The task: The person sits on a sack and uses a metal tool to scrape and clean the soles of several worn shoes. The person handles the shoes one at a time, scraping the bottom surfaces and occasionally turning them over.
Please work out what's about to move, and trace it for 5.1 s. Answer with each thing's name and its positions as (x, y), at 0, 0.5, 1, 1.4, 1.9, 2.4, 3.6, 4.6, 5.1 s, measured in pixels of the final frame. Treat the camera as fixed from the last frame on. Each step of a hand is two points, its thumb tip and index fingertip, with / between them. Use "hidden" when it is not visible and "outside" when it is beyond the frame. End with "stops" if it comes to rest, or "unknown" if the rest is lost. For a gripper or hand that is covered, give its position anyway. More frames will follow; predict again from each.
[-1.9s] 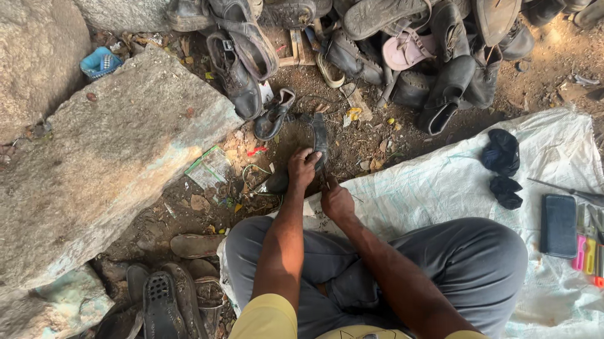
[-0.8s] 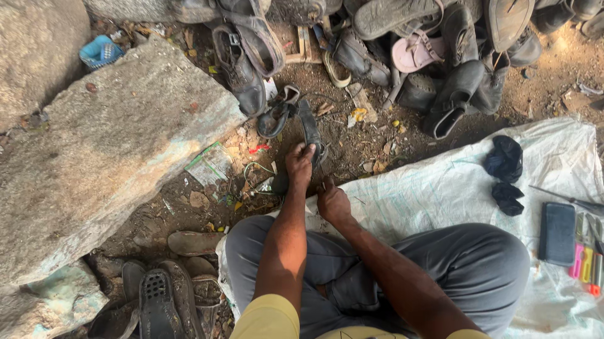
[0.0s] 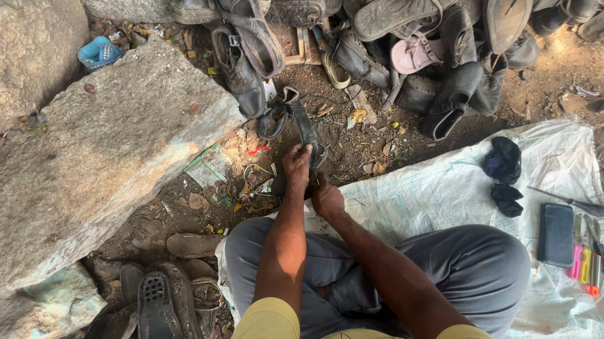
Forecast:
metal knife: (315, 177) (314, 186) (321, 192) (319, 177) (320, 179) (320, 179) (316, 191) (347, 176) (348, 177)
left hand: (309, 145)/(309, 144) (305, 143)/(305, 141) (314, 168)/(302, 150) (307, 163)/(299, 160) (306, 157)/(297, 160) (306, 157)/(297, 159) (305, 150)/(299, 153) (336, 156)/(325, 154) (337, 151)/(323, 151)
right hand: (315, 184)/(320, 176) (314, 200)/(319, 192) (320, 200)/(324, 194) (321, 189)/(323, 180) (325, 191)/(326, 183) (322, 189)/(325, 184) (319, 201)/(321, 198) (350, 192)/(356, 179) (348, 189)/(354, 179)

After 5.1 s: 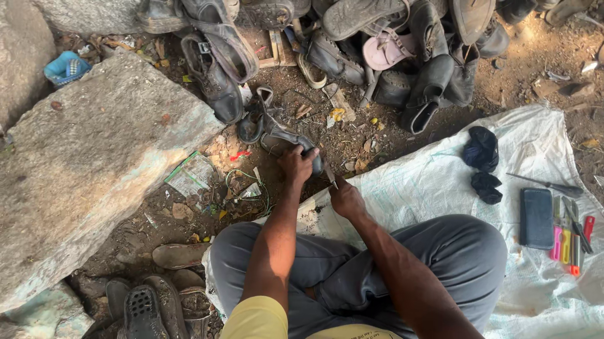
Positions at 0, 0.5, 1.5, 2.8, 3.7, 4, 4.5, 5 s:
metal knife: (330, 175) (328, 173) (324, 185) (323, 174) (319, 165) (316, 170) (312, 171) (298, 192)
worn black leather shoe: (288, 144) (290, 147) (289, 141) (287, 163) (286, 158) (287, 160) (288, 156) (288, 149)
left hand: (319, 150)/(305, 151) (317, 151)/(304, 152) (311, 143)/(309, 153) (306, 159)/(299, 161) (301, 141)/(297, 137) (301, 141)/(299, 138) (300, 139)/(300, 135) (287, 133)/(286, 132)
right hand: (330, 187)/(336, 177) (330, 182)/(333, 174) (325, 199)/(331, 188) (322, 186)/(325, 179) (320, 181)/(324, 167) (318, 185)/(324, 169) (313, 182)/(316, 172) (305, 204)/(308, 190)

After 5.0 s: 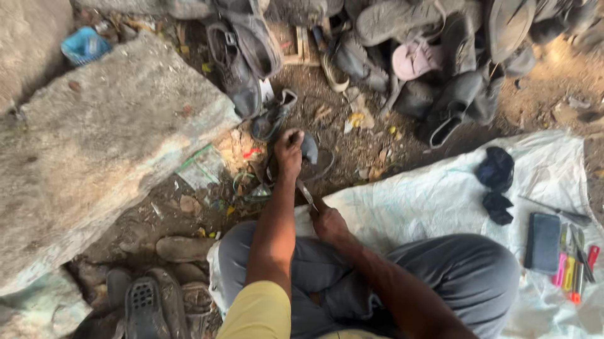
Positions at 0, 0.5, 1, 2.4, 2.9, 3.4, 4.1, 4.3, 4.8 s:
metal knife: (307, 196) (330, 181) (327, 182) (320, 163) (356, 132) (348, 141) (410, 126) (426, 122) (400, 152)
worn black leather shoe: (300, 151) (299, 157) (293, 175) (287, 175) (331, 162) (330, 165) outside hidden hidden
brown shoe sole: hidden (311, 156) (304, 156) (298, 181) (307, 158) (316, 131) (341, 151) (336, 144) (187, 247)
left hand: (300, 134)/(299, 133) (311, 167)/(301, 143) (311, 181)/(299, 143) (294, 183)/(291, 159) (334, 169)/(325, 142) (301, 146)/(311, 139) (338, 170)/(333, 143) (346, 167)/(335, 142) (202, 286)/(170, 269)
right hand: (313, 209)/(316, 195) (336, 195)/(337, 183) (330, 195)/(331, 181) (327, 183)/(330, 180) (342, 149)/(342, 152) (329, 169)/(334, 158) (572, 105)/(589, 103) (433, 152)/(439, 142) (407, 164)/(408, 149)

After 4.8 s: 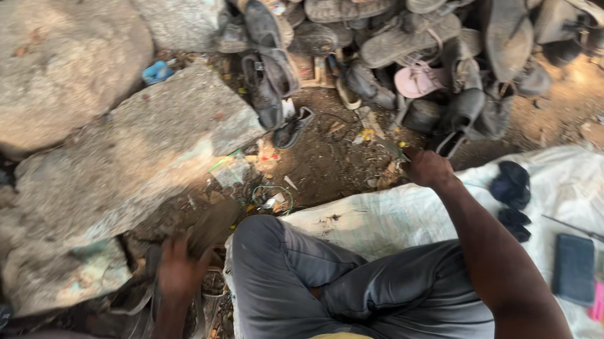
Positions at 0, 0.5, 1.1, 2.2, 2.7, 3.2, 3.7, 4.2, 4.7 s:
metal knife: (396, 153) (385, 147) (377, 148) (334, 161) (323, 154) (331, 168) stops
brown shoe sole: (210, 231) (171, 270) stops
small black shoe: (293, 128) (293, 128) (305, 142) (327, 152) stops
left hand: (210, 249)/(188, 231) (286, 172)/(276, 164) (323, 141)/(319, 149) (323, 166)/(316, 158) (316, 170)/(317, 161) (321, 168)/(317, 159) (321, 167)/(320, 160) (318, 167)/(318, 160) (319, 163)/(317, 159)
right hand: (401, 164)/(405, 152) (397, 163)/(402, 155) (387, 163)/(390, 153) (346, 175)/(347, 170) (333, 175)/(335, 160) (342, 192)/(344, 173) (344, 188)/(343, 173) (340, 191)/(344, 174) (340, 189)/(345, 185)

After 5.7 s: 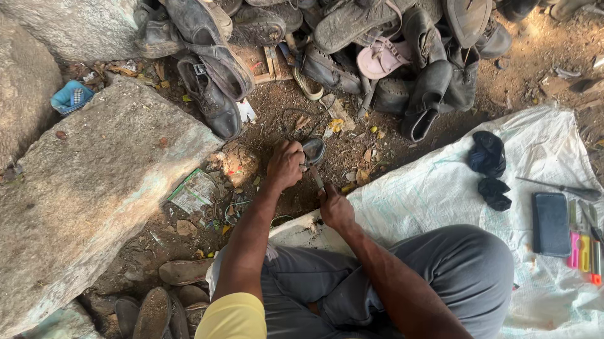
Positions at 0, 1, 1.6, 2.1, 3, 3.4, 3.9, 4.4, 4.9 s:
metal knife: (317, 180) (314, 169) (311, 190) (312, 183) (315, 170) (319, 168) (319, 165) (311, 176) (308, 179)
small black shoe: (310, 153) (308, 150) (299, 141) (302, 145) (297, 142) (297, 143) (305, 144) stops
left hand: (300, 167)/(301, 160) (302, 165)/(298, 160) (298, 151)/(292, 152) (305, 159)/(303, 153) (299, 153)/(294, 155) (299, 154)/(293, 158) (305, 157)/(301, 158) (306, 158)/(304, 159) (305, 153)/(302, 154)
right hand: (322, 190)/(325, 188) (324, 184)/(327, 183) (316, 194)/(320, 198) (332, 179)/(334, 180) (322, 187)/(325, 184) (333, 178)/(338, 184) (323, 167)/(321, 173) (314, 182)/(313, 179) (310, 187)/(313, 185)

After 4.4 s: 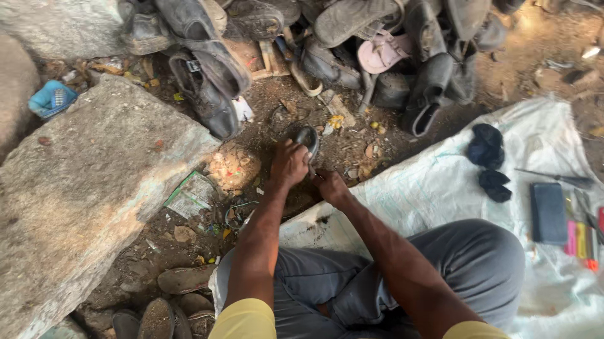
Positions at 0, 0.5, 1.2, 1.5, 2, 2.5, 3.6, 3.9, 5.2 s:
metal knife: (312, 172) (309, 176) (312, 179) (310, 183) (307, 188) (315, 194) (306, 193) (303, 191) (309, 179)
small black shoe: (305, 144) (302, 144) (304, 138) (303, 136) (302, 135) (278, 150) (280, 143) (281, 146) (269, 155)
left hand: (306, 155)/(303, 156) (304, 148)/(301, 150) (309, 151)/(307, 149) (309, 153)/(308, 149) (308, 146)/(307, 144) (300, 166)/(284, 145) (299, 147)/(295, 150) (301, 147)/(295, 148) (297, 150)/(287, 151)
right hand: (316, 178)/(314, 175) (312, 185)/(314, 181) (314, 188)/(314, 184) (311, 191)/(314, 191) (310, 201)/(313, 194) (319, 205)/(320, 194) (308, 204)/(310, 196) (303, 199)/(305, 192) (311, 185)/(313, 181)

